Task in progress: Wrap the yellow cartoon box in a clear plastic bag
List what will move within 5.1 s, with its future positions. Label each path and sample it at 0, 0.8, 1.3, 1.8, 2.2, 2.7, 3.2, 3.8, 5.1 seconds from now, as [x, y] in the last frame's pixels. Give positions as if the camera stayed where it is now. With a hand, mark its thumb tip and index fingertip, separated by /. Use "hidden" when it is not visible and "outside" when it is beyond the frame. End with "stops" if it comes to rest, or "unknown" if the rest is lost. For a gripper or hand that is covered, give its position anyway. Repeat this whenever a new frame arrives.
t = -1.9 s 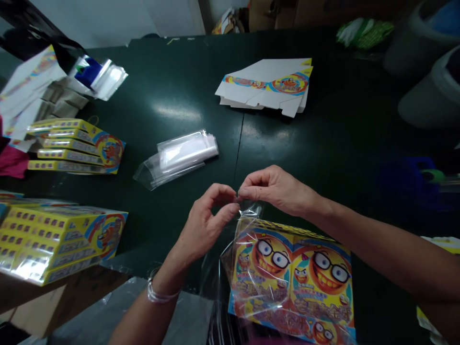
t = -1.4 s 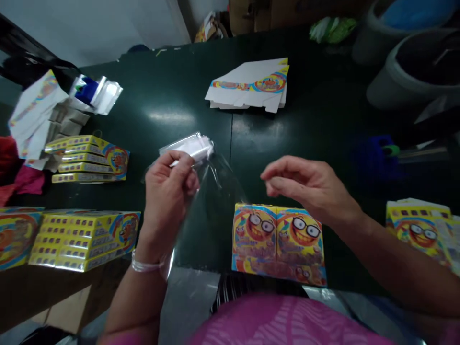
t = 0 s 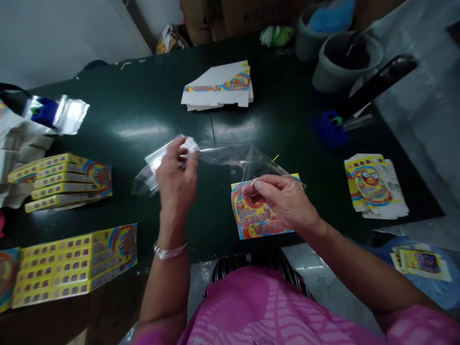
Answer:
clear plastic bag: [234, 165] [262, 165] [278, 149] [271, 137] [277, 135] [268, 138] [267, 137] [284, 143] [265, 140]
left hand: [198, 155]/[196, 145] [288, 160]/[293, 148] [295, 145]/[289, 142] [294, 154]/[304, 151] [285, 157]/[295, 157] [285, 157]/[293, 153] [285, 152]/[287, 154] [283, 157]/[287, 158] unknown
right hand: [251, 184]/[244, 192] [288, 165]/[294, 173] [302, 154]/[303, 164] [299, 138]/[303, 153] [298, 134]/[298, 154] [292, 138]/[296, 156] [289, 138]/[290, 153] [292, 140]/[290, 155] [307, 123]/[311, 135]

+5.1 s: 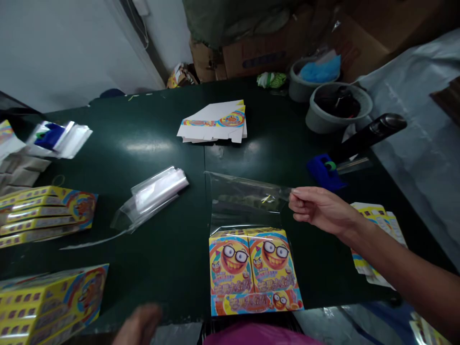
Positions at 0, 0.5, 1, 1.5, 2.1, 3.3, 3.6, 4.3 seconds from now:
yellow cartoon display box: [253, 271] [253, 271] [253, 271] [253, 271] [253, 271] [257, 328] [258, 323] [258, 321]
clear plastic bag: [248, 201] [245, 193] [243, 196] [242, 205] [241, 206] [254, 272] [251, 264] [254, 279]
right hand: [291, 193]/[298, 203] [279, 167]/[280, 176] [272, 203]/[267, 213] [263, 208]/[267, 219] [264, 218]/[263, 230] [298, 299]/[283, 286] [301, 294]/[282, 282] [298, 310]/[287, 307]

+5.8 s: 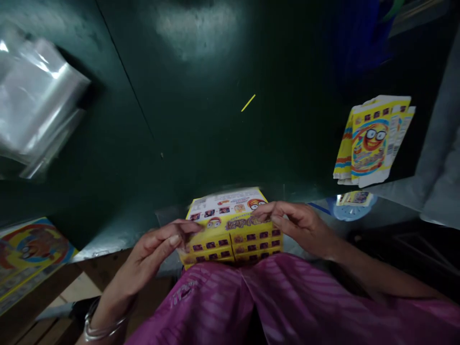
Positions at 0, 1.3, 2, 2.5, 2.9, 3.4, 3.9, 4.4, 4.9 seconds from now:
yellow cartoon display box: [230, 228] [229, 234] [229, 231] [230, 241] [227, 234] [227, 233] [229, 235] stops
clear plastic bag: [226, 216] [225, 216] [225, 214] [226, 224] [224, 221] [225, 221] [227, 226] [228, 228] [228, 231]
left hand: [182, 237]/[190, 250] [189, 228]/[190, 215] [190, 215]/[189, 223] [189, 216]/[189, 232] [190, 209]/[186, 222] [192, 203]/[191, 216] [198, 210]/[189, 225] [198, 211]/[190, 225] [198, 215]/[189, 224]
right hand: [269, 218]/[262, 227] [261, 207]/[260, 203] [258, 199]/[260, 207] [255, 199]/[263, 208] [252, 196]/[260, 204] [252, 191]/[260, 195] [253, 200]/[261, 203] [254, 200]/[259, 202] [257, 202]/[260, 202]

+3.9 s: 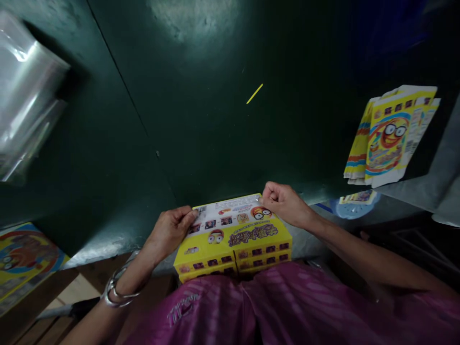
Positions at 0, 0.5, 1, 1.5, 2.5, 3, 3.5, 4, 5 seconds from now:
yellow cartoon display box: [232, 238] [233, 239] [233, 240] [234, 237] [231, 236] [230, 245] [232, 236] [209, 221] [202, 253]
clear plastic bag: [230, 228] [231, 230] [231, 233] [234, 232] [231, 230] [230, 240] [233, 233] [209, 218] [202, 252]
right hand: [259, 200]/[267, 203] [259, 200]/[265, 202] [262, 202]/[266, 203] [268, 188]/[271, 188] [229, 187]/[230, 188] [244, 208]/[244, 207] [275, 183]/[268, 191] [310, 265]/[265, 198] [233, 249]/[235, 222]

